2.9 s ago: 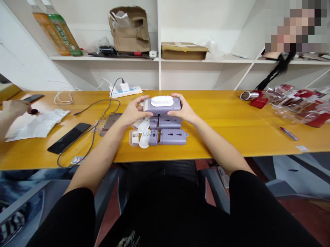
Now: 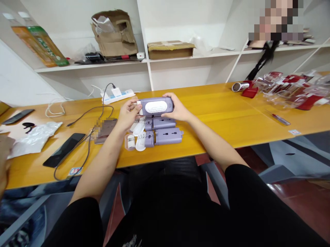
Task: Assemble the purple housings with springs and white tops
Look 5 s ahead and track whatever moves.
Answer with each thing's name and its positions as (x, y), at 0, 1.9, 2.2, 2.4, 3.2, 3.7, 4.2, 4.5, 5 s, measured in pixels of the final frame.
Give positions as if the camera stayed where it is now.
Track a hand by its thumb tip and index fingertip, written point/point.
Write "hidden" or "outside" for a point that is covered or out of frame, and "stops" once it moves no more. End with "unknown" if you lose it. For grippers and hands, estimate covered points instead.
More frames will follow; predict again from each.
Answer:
purple housing body: (154, 107) (167, 107) (170, 109) (172, 110) (172, 110) (172, 110) (172, 109) (168, 108) (163, 116)
white oval top: (156, 107) (169, 103) (172, 105) (174, 106) (175, 106) (175, 106) (174, 106) (171, 104) (165, 110)
purple end cap: (170, 105) (181, 111) (184, 114) (185, 115) (186, 116) (186, 115) (185, 114) (182, 113) (180, 117)
white roller head: (139, 107) (131, 93) (132, 94) (132, 94) (134, 100) (133, 94) (135, 100) (133, 101) (133, 101)
left hand: (143, 104)/(138, 102) (131, 90)/(127, 88) (135, 96)/(131, 94) (136, 96)/(132, 95) (140, 101)/(135, 100) (135, 99)/(133, 98) (138, 97)/(135, 97) (152, 88)/(151, 88) (158, 125)/(157, 103)
right hand: (160, 118)/(161, 97) (154, 93)/(159, 92) (157, 95)/(163, 95) (158, 96)/(165, 96) (159, 96)/(166, 97) (159, 96)/(165, 96) (160, 95)/(165, 96) (157, 93)/(162, 95) (148, 106)/(149, 101)

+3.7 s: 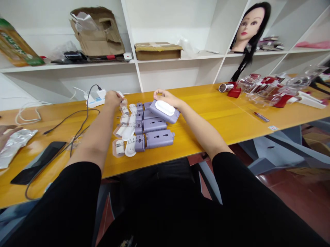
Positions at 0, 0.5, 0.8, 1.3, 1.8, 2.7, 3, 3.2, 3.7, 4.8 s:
purple housing body: (162, 111) (162, 111) (159, 110) (153, 118) (137, 113) (142, 116) (142, 117) (144, 117) (141, 116) (97, 93)
white oval top: (165, 108) (164, 107) (161, 105) (153, 112) (137, 107) (138, 112) (142, 115) (144, 114) (139, 110) (133, 89)
purple end cap: (176, 116) (175, 116) (173, 114) (171, 118) hidden hidden hidden hidden hidden (116, 84)
white roller head: (121, 95) (124, 102) stops
left hand: (123, 101)/(121, 100) (127, 99)/(124, 99) (141, 90)/(140, 89) (148, 128)/(146, 105) (141, 123)/(132, 104) (147, 126)/(138, 105) (147, 128)/(139, 107) (147, 127)/(140, 106) (143, 126)/(135, 104) (100, 98)/(86, 87)
right hand: (148, 98)/(155, 98) (149, 97)/(155, 97) (146, 95)/(152, 96) (136, 108)/(138, 103) (138, 111)/(138, 106) (140, 116)/(131, 106) (139, 126)/(134, 114) (141, 123)/(137, 113) (143, 114)/(144, 108) (134, 88)/(136, 88)

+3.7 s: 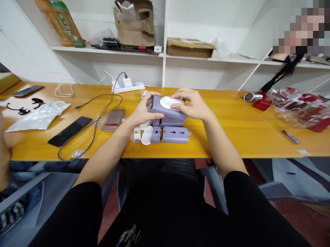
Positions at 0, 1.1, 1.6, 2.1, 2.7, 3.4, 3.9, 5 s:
purple housing body: (164, 109) (128, 80) (133, 82) (141, 85) (159, 104) (161, 106) (161, 105) (163, 103)
white oval top: (171, 103) (159, 83) (156, 88) (152, 94) (152, 94) (152, 94) hidden hidden
purple end cap: hidden (146, 75) (150, 77) (160, 82) (178, 105) (180, 106) (180, 106) (185, 106)
left hand: (165, 119)/(160, 97) (130, 85)/(119, 73) (136, 91)/(123, 77) (142, 99)/(130, 78) (157, 120)/(152, 93) (158, 115)/(154, 97) (160, 115)/(155, 97) (160, 112)/(154, 93)
right hand: (168, 108)/(168, 102) (158, 82)/(160, 82) unknown

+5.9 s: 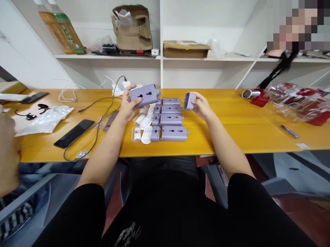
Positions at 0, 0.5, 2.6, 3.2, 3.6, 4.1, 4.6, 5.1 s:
purple housing body: (144, 95) (152, 111) (172, 94) stops
purple end cap: (190, 101) (183, 101) (194, 96) (189, 97) (173, 108) (170, 107) (173, 109) (171, 112)
metal coil spring: (173, 98) (166, 96) (185, 80) (174, 85) (164, 108) (162, 110) (162, 111) (163, 113)
left hand: (142, 98)/(135, 87) (147, 107)/(154, 98) (172, 100)/(168, 95) (165, 71)/(162, 63) (163, 111)/(164, 108) (166, 108)/(158, 116) (165, 109)/(154, 116) (168, 110)/(160, 120)
right hand: (189, 100)/(188, 95) (182, 100)/(183, 96) (196, 91)/(197, 94) (189, 92)/(191, 94) (171, 105)/(171, 100) (170, 116)/(168, 100) (172, 117)/(171, 103) (172, 119)/(171, 108)

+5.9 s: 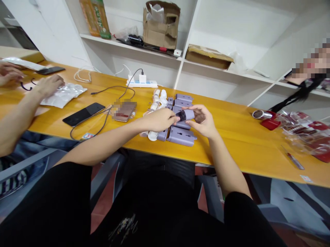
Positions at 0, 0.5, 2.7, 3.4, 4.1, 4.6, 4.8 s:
purple end cap: (186, 115) (186, 116) (171, 94) stops
metal coil spring: (176, 118) (171, 118) hidden (170, 91) (168, 91) hidden hidden
left hand: (180, 118)/(173, 125) (183, 111)/(170, 123) unknown
right hand: (185, 126)/(188, 110) (185, 125)/(189, 111) (167, 96)/(171, 95) (181, 98)/(181, 93) (181, 96)/(181, 93) (183, 93)/(181, 89) (185, 91)/(183, 87)

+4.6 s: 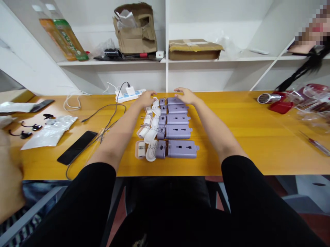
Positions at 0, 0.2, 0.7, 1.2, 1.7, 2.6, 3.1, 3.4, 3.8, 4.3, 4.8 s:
right hand: (174, 96)/(172, 92) (176, 95)/(173, 90) (182, 107)/(178, 105) (177, 109)/(176, 111) (167, 145)/(165, 136) (165, 138)/(163, 133) (165, 139)/(166, 133) (166, 138)/(166, 131) (165, 142)/(166, 134) (166, 147)/(167, 136) (178, 159)/(178, 142)

